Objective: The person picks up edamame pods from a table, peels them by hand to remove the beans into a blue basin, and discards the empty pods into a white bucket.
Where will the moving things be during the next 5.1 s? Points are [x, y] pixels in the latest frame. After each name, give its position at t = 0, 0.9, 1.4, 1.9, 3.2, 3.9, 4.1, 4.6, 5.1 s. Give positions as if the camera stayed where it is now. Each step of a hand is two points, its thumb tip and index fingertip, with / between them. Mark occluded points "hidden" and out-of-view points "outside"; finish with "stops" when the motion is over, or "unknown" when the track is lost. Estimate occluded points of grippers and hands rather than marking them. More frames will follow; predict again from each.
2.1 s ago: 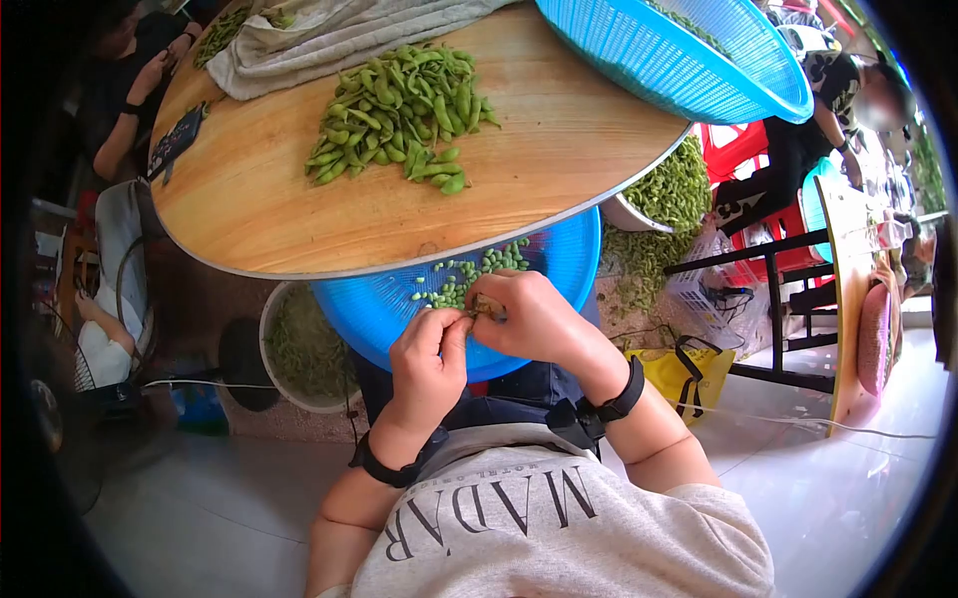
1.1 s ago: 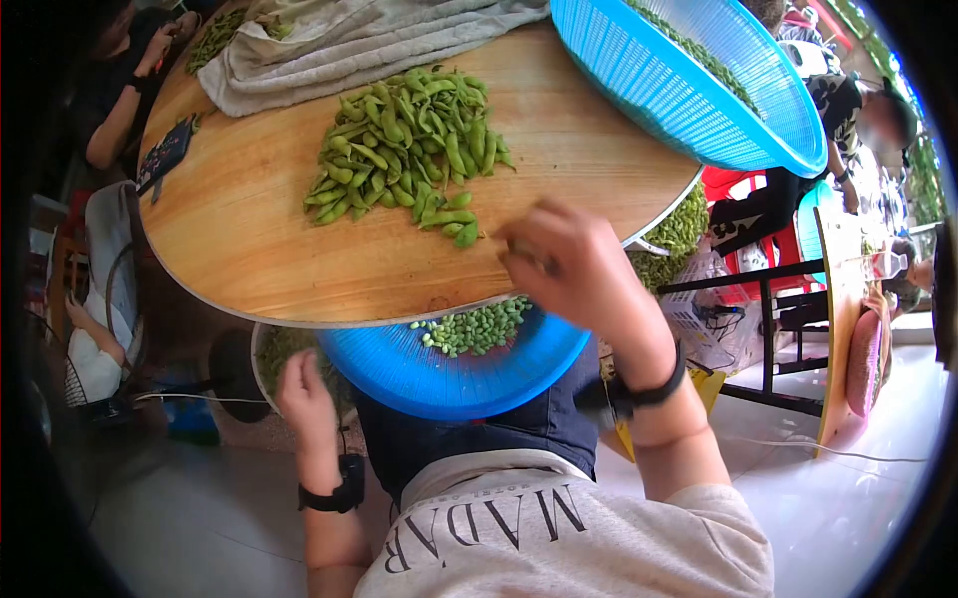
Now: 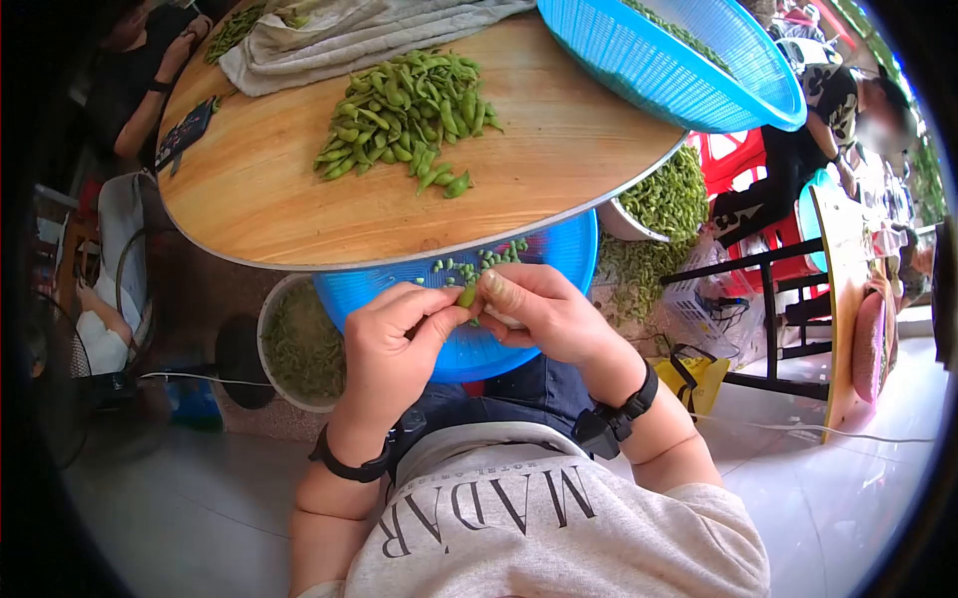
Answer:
short green edamame pod: [467, 296] [453, 311] [446, 331] hidden hidden hidden hidden hidden hidden
long green edamame pod: [433, 175] [433, 175] [433, 175] [421, 162] [442, 288] [454, 285] [453, 283] [447, 302] [446, 309]
left hand: [457, 312]/[455, 295] [436, 312]/[443, 319] [438, 317]/[438, 320] [292, 324]/[285, 311] [430, 308]/[431, 293] [442, 301]/[441, 285] [438, 296]/[443, 290] [437, 305]/[442, 313] [434, 307]/[434, 308]
right hand: [489, 269]/[477, 315] [461, 319]/[475, 334] [445, 333]/[452, 311] [439, 203]/[426, 182] [448, 273]/[455, 308] [456, 283]/[463, 304] [453, 289]/[462, 305] [458, 308]/[468, 289] [471, 301]/[473, 286]

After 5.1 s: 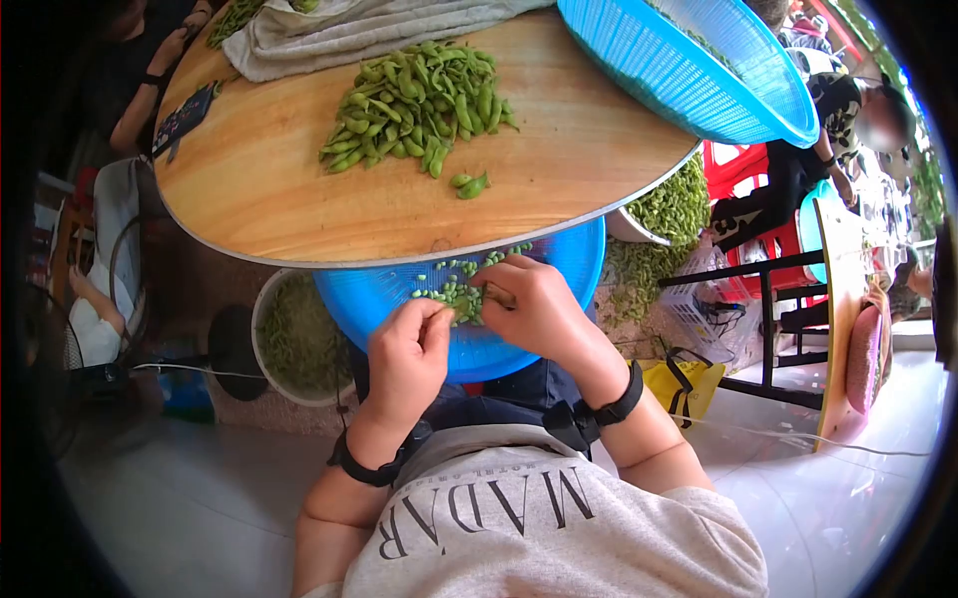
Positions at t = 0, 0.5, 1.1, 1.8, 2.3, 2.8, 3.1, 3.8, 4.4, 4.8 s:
plump green edamame pod: [473, 187] [473, 187] [482, 163] [455, 281] [449, 295] [443, 308] [456, 305] hidden hidden hidden
small green edamame pod: [460, 181] [460, 181] [460, 181] [460, 181] [460, 181] [460, 181] [460, 181] [460, 181] [465, 250] [469, 308]
left hand: [443, 310]/[443, 310] [453, 309]/[443, 285] [317, 305]/[317, 286] [448, 300]/[444, 280] [449, 300]/[454, 293] [441, 298]/[451, 302] [444, 312]/[457, 298] [301, 331]/[300, 309] [435, 289]/[449, 282] [468, 327]/[463, 314]
right hand: [481, 304]/[483, 288] [482, 310]/[494, 302] [480, 166]/[482, 153] [469, 256]/[451, 293] [466, 283]/[457, 299] [468, 325]/[489, 313] [473, 320]/[476, 305] [482, 233]/[499, 218] [455, 285]/[454, 272] [490, 288]/[492, 334]

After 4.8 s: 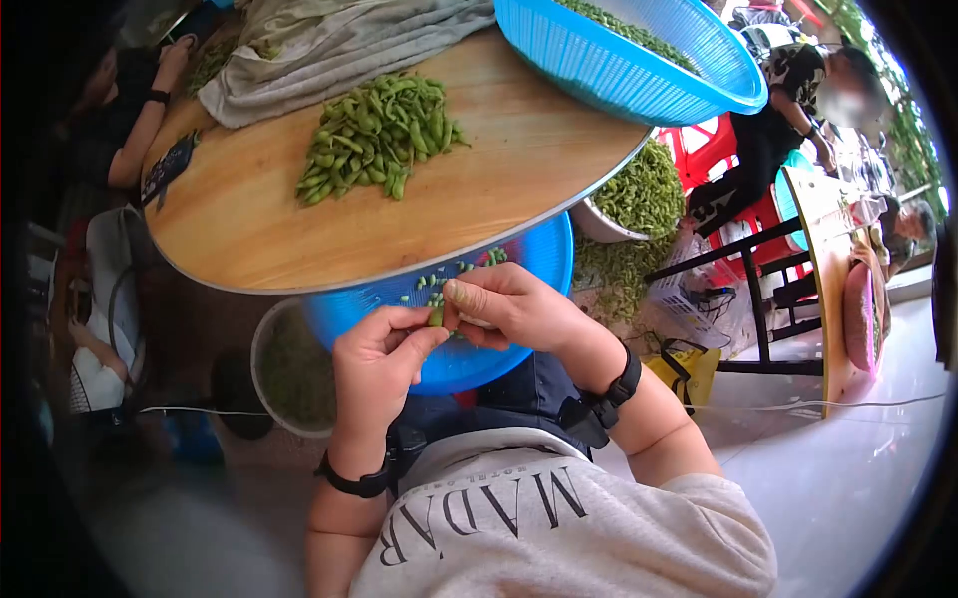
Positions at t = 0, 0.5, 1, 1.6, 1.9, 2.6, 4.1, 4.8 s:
small green edamame pod: [436, 312] [434, 320] [422, 345] [349, 351] hidden hidden hidden hidden
curved green edamame pod: hidden hidden hidden hidden hidden [417, 186] [408, 337] [460, 324]
left hand: [436, 330]/[431, 319] [431, 333]/[425, 327] [411, 333]/[414, 334] [351, 355]/[346, 350] [305, 354]/[291, 331] [388, 251]/[382, 237] [413, 351]/[401, 340] [438, 301]/[452, 309]
right hand: [448, 290]/[458, 333] [430, 308]/[447, 337] [432, 345]/[455, 323] [468, 322]/[463, 302] [402, 190]/[421, 176] [442, 207]/[446, 191] [409, 318]/[419, 353] [478, 339]/[500, 329]

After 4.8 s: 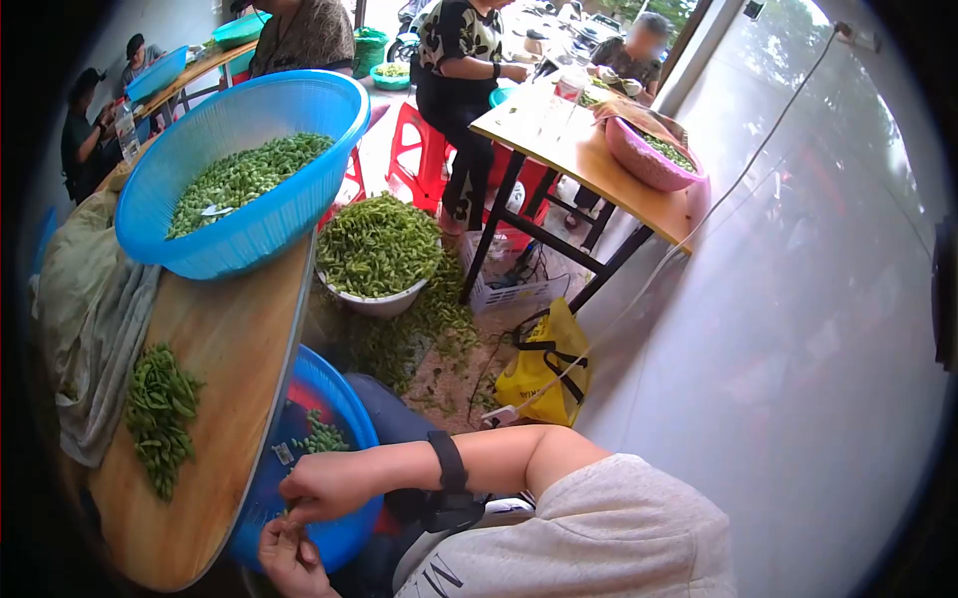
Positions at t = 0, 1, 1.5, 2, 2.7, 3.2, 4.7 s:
curved green edamame pod: [287, 516] [274, 533] hidden hidden hidden hidden hidden
slender green edamame pod: hidden hidden [186, 380] [223, 486] [252, 511] [250, 513] [277, 519]
left hand: [268, 510]/[282, 507] [281, 537]/[265, 523] [243, 593]/[234, 583] [230, 491]/[228, 476] [264, 520]/[245, 506] [247, 517]/[259, 511] [290, 522]/[275, 512]
right hand: [296, 522]/[308, 501] [280, 535]/[284, 520] [191, 394]/[205, 379] [251, 503]/[238, 491] [238, 500]/[263, 512] [246, 508]/[267, 511] [287, 522]/[280, 509]

